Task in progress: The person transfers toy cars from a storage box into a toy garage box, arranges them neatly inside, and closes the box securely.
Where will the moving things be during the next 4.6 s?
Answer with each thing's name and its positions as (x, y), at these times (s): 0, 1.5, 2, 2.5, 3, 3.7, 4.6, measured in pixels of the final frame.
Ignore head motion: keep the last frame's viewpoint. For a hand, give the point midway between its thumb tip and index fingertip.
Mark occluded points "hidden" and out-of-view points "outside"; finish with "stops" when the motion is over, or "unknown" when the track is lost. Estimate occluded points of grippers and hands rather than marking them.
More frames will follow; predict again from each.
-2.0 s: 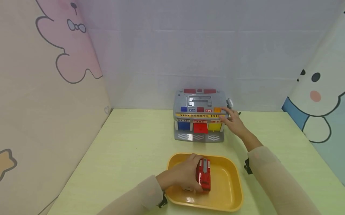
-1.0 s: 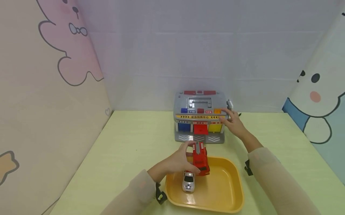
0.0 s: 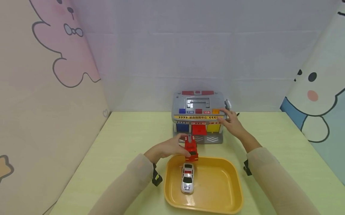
red toy fire truck: (191, 148) (195, 145) (198, 143) (198, 144) (199, 143) (200, 140) hidden
left hand: (188, 145) (194, 141) (195, 140) (196, 139) (196, 138) (194, 137) (191, 135)

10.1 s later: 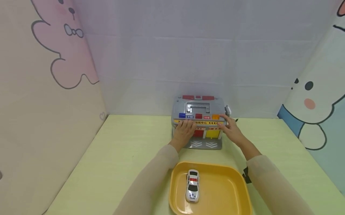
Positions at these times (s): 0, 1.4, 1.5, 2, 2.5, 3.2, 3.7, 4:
left hand: (192, 126) (192, 137) (191, 138) (186, 139) (178, 121) (177, 114) stops

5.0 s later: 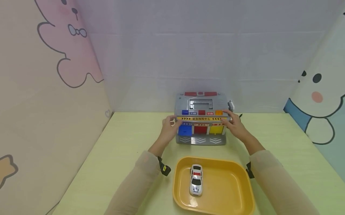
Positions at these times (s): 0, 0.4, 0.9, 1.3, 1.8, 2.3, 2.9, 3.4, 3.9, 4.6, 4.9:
white toy police car: (196, 180) (196, 180) (196, 180) (196, 180) (196, 180) (196, 180) (197, 180) (199, 184) (201, 184) (203, 177) (199, 167)
left hand: (178, 118) (179, 123) (185, 136) (189, 145) (193, 156) (199, 172) (198, 179) (198, 181) (200, 180) (203, 172) (198, 162)

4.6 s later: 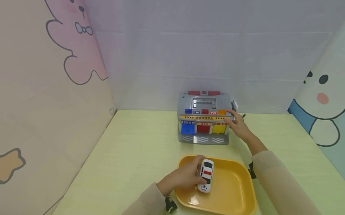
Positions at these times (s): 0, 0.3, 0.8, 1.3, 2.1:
white toy police car: (205, 176) (201, 166) (194, 157) (186, 147) (188, 142)
left hand: (205, 170) (200, 160) (192, 151) (184, 141) (187, 135)

